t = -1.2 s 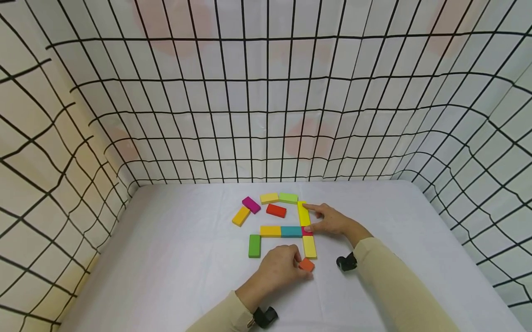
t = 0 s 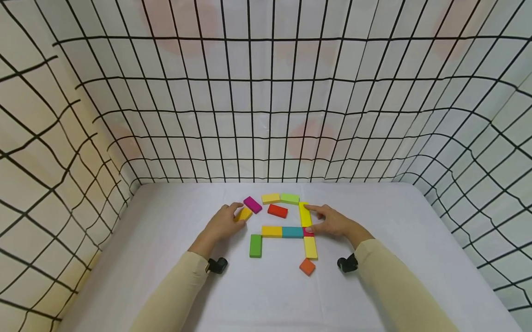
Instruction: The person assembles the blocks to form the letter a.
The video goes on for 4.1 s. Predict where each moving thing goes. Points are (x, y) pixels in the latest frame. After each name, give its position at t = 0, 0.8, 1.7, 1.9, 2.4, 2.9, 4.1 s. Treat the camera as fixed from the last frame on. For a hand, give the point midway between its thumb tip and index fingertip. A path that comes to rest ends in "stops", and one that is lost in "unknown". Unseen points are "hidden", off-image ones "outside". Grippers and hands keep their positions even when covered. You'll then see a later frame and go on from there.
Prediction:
golden yellow rectangular block: (244, 215) (234, 226) (234, 230) (234, 230) (245, 239) (261, 265) (265, 268)
left hand: (248, 213) (236, 226) (236, 231) (236, 230) (247, 239) (264, 264) (269, 268)

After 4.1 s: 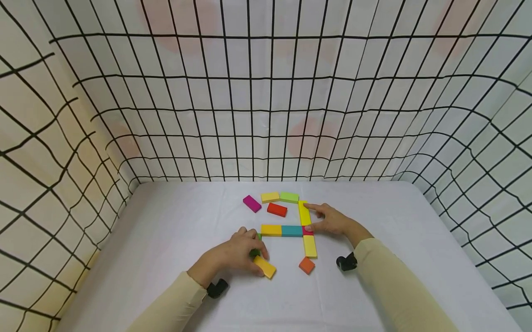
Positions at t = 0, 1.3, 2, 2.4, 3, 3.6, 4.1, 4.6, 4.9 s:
red rectangular block: (277, 209) (277, 209) (278, 210) (277, 212) (278, 212) (282, 216) (287, 227) (291, 250) (295, 265)
left hand: (268, 267) (275, 239) (277, 210) (276, 213) (276, 213) (280, 218) (284, 230) (288, 250) (290, 265)

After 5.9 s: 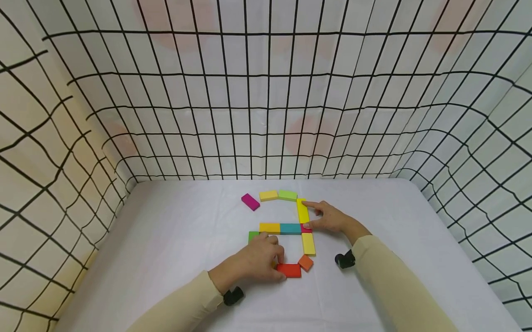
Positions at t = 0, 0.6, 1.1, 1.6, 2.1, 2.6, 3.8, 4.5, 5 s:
magenta rectangular block: (250, 202) (250, 202) (250, 202) (250, 202) (250, 202) (249, 201) (255, 207) (278, 223) (303, 252)
left hand: (287, 272) (278, 272) (274, 269) (268, 246) (256, 213) (254, 202) (259, 212) (281, 229) (304, 254)

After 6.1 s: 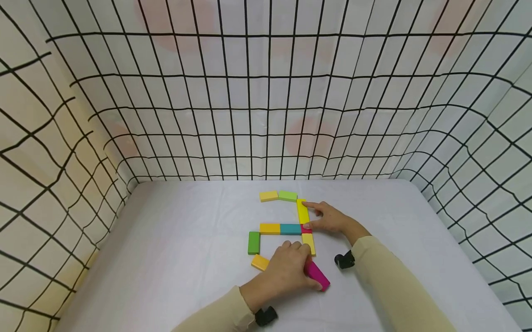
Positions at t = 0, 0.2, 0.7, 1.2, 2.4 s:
left hand: (319, 275) (320, 273) (322, 277) (322, 274) (278, 228)

